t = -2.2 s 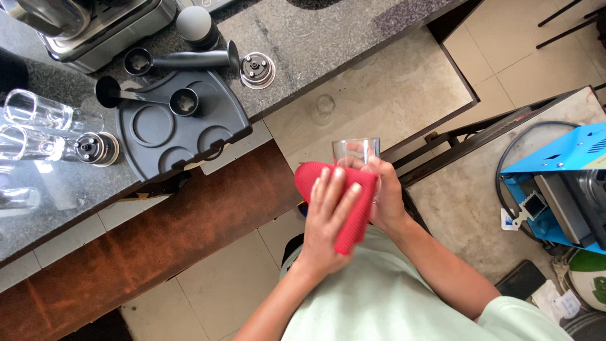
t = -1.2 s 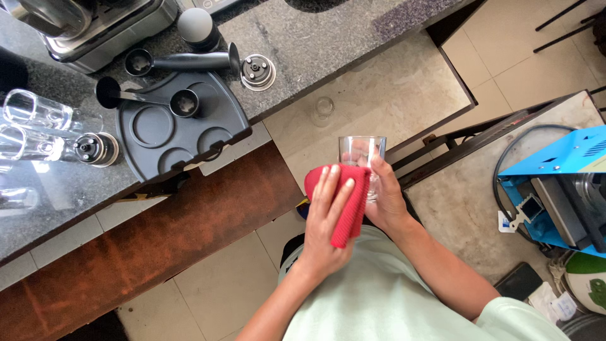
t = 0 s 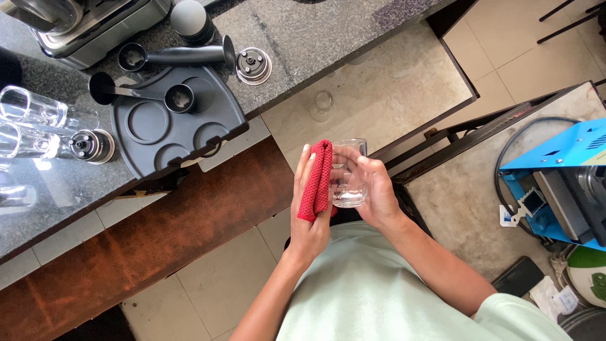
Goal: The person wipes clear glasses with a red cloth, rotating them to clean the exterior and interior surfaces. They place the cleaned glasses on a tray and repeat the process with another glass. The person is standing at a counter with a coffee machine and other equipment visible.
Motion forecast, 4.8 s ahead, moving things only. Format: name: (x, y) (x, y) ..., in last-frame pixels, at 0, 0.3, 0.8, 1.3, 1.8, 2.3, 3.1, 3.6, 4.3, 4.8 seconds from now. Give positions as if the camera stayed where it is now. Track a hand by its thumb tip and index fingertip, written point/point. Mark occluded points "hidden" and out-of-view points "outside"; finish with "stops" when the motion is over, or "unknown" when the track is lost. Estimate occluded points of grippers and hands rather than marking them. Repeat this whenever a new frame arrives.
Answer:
clear drinking glass: (347, 173) (350, 172) (351, 173) (355, 173) (352, 178) (355, 176) (357, 171) (347, 179) (363, 166) (351, 181)
red cloth: (316, 182) (322, 184) (325, 186) (324, 178) (321, 177) (326, 184) (323, 188) (312, 186) (338, 212) (324, 216)
left hand: (328, 190)/(316, 153) (332, 197)/(321, 158) (334, 198)/(326, 163) (341, 200)/(333, 159) (335, 194)/(329, 155) (336, 198)/(326, 158) (337, 197)/(322, 162) (322, 187)/(330, 173) (312, 191)/(332, 181) (300, 189)/(320, 180)
right hand: (362, 159)/(332, 151) (370, 148)/(332, 147) (362, 156)/(330, 147) (366, 152)/(337, 147) (358, 159)/(334, 151) (367, 159)/(342, 148) (366, 164)/(356, 137) (348, 181)/(349, 145) (349, 186)/(378, 128) (323, 201)/(357, 151)

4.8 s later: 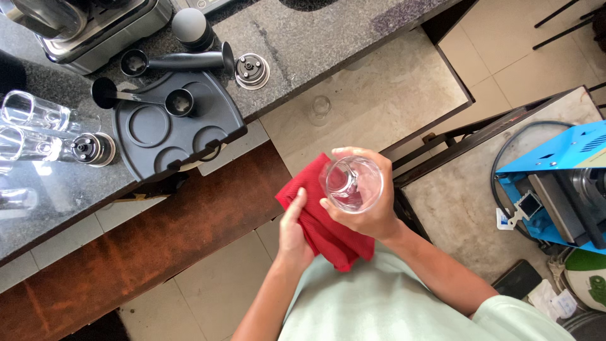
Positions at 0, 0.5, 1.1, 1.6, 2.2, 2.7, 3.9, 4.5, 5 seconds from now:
clear drinking glass: (350, 183) (337, 192) (323, 205) (328, 194) (329, 207) (326, 204) (323, 202) (320, 200) (352, 175)
red cloth: (324, 218) (321, 225) (321, 233) (290, 201) (302, 222) (301, 218) (303, 219) (303, 216) (309, 195)
left hand: (300, 191)/(320, 183) (299, 192)/(318, 183) (296, 190)/(315, 184) (317, 215)/(313, 186) (306, 191)/(312, 197) (299, 185)/(306, 191) (309, 192)/(315, 201) (307, 187)/(316, 194) (291, 187)/(305, 168)
right hand: (322, 202)/(355, 153) (309, 211)/(339, 161) (304, 223)/(321, 178) (314, 218)/(313, 171) (324, 228)/(309, 182) (329, 206)/(317, 185) (316, 226)/(318, 176) (317, 219)/(317, 175) (337, 194)/(358, 142)

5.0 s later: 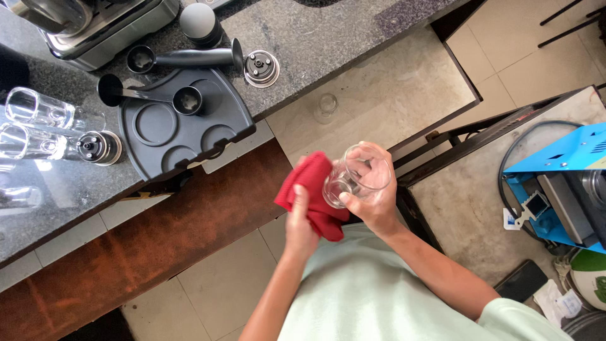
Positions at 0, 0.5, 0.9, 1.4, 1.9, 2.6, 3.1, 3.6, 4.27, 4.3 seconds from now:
clear drinking glass: (358, 176) (352, 170) (366, 181) (389, 150) (394, 151) (380, 179) (379, 184) (379, 185) (377, 168) (378, 170)
red cloth: (313, 195) (308, 193) (336, 184) (380, 182) (390, 182) (356, 174) (353, 181) (351, 187) (371, 204) (369, 202)
left hand: (296, 188)/(309, 168) (284, 189)/(305, 176) (363, 203)/(338, 160) (400, 207)/(395, 164) (412, 201)/(402, 161) (373, 179)/(347, 146) (372, 192)/(345, 155) (370, 193)/(344, 161) (389, 214)/(373, 181) (388, 213)/(373, 180)
right hand: (342, 195)/(363, 142) (333, 187)/(360, 139) (362, 174)/(354, 137) (404, 147)/(379, 131) (411, 142)/(381, 132) (382, 161)/(356, 148) (380, 162)/(356, 149) (380, 163)/(353, 152) (389, 157)/(362, 147) (389, 158)/(363, 147)

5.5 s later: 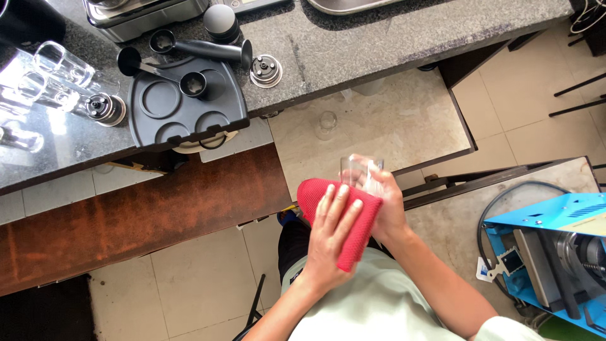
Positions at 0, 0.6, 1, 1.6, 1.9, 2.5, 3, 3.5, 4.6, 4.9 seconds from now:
clear drinking glass: (361, 180) (361, 188) (358, 200) (364, 174) (359, 199) (367, 175) (364, 194) (352, 198) (312, 215) (313, 218)
red cloth: (343, 216) (342, 215) (331, 197) (346, 213) (333, 199) (348, 211) (312, 196) (325, 197) (325, 186) (335, 193)
left hand: (362, 238)/(357, 203) (358, 225)/(342, 187) (349, 206)/(332, 171) (367, 239)/(365, 201) (349, 207)/(335, 172) (372, 238)/(365, 198) (305, 187)/(309, 173) (314, 196)/(278, 170) (308, 207)/(308, 184) (304, 209)/(313, 186)
right hand: (375, 167)/(354, 158) (369, 176)/(358, 160) (368, 179)/(343, 172) (385, 163)/(357, 159) (368, 181)/(346, 171) (384, 168)/(361, 157) (379, 192)/(347, 166) (355, 196)/(338, 177) (322, 218)/(322, 177) (334, 211)/(332, 175)

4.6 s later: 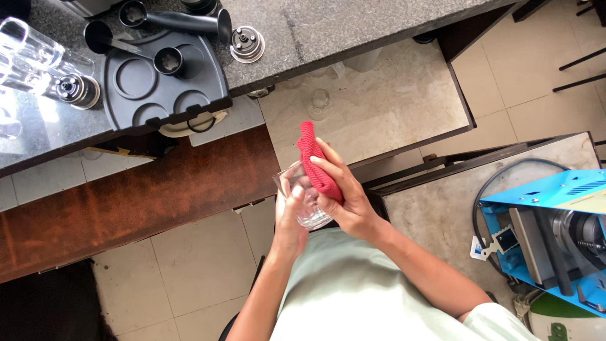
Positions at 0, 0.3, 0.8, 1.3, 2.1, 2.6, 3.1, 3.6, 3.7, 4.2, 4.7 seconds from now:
clear drinking glass: (305, 197) (306, 200) (309, 204) (312, 207) (314, 217) (312, 207) (292, 195) (303, 198) (302, 200) (299, 181) (298, 183)
red cloth: (317, 166) (327, 174) (342, 184) (337, 181) (334, 186) (328, 191) (335, 194) (335, 191) (340, 194) (335, 184) (322, 192)
left hand: (300, 189)/(301, 166) (295, 191)/(306, 168) (316, 215)/(310, 169) (312, 227)/(323, 175) (320, 247)/(323, 189) (322, 238)/(319, 181) (298, 212)/(297, 165) (302, 215)/(313, 167) (296, 210)/(313, 165) (289, 165)/(294, 148) (289, 169)/(299, 159)
right hand: (314, 199)/(313, 157) (326, 192)/(324, 155) (352, 170)/(342, 135) (338, 186)/(333, 147) (351, 185)/(336, 172) (344, 203)/(325, 179) (348, 179)/(337, 160) (351, 170)/(336, 152) (340, 206)/(331, 163) (330, 207)/(326, 166) (319, 221)/(313, 178)

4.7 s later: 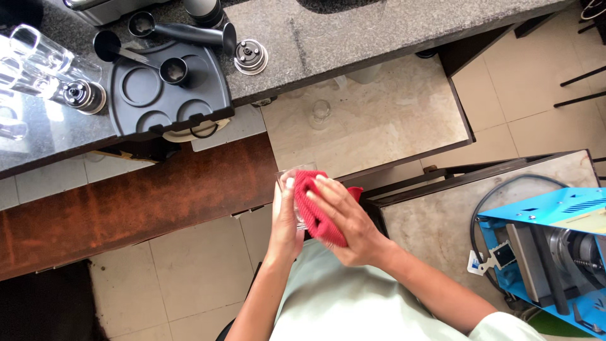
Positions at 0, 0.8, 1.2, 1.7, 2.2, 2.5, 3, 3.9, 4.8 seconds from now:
clear drinking glass: (296, 194) (298, 189) (299, 195) (296, 193) (293, 190) (292, 185) (283, 179) (297, 192) (264, 195)
red cloth: (319, 206) (324, 197) (323, 197) (321, 198) (317, 200) (313, 207) (308, 216) (317, 193) (279, 192)
left hand: (288, 180)/(299, 170) (286, 179)/(287, 166) (291, 185)/(290, 172) (293, 182)/(290, 169) (286, 181)/(286, 168) (280, 179)/(284, 167) (268, 176)/(275, 162) (283, 182)/(290, 169) (247, 180)/(267, 167)
right hand: (316, 234)/(310, 191) (319, 212)/(321, 168) (315, 210)/(319, 168) (315, 218)/(322, 176) (313, 219)/(313, 179) (310, 229)/(305, 190) (309, 242)/(298, 205) (312, 206)/(312, 168) (275, 206)/(275, 168)

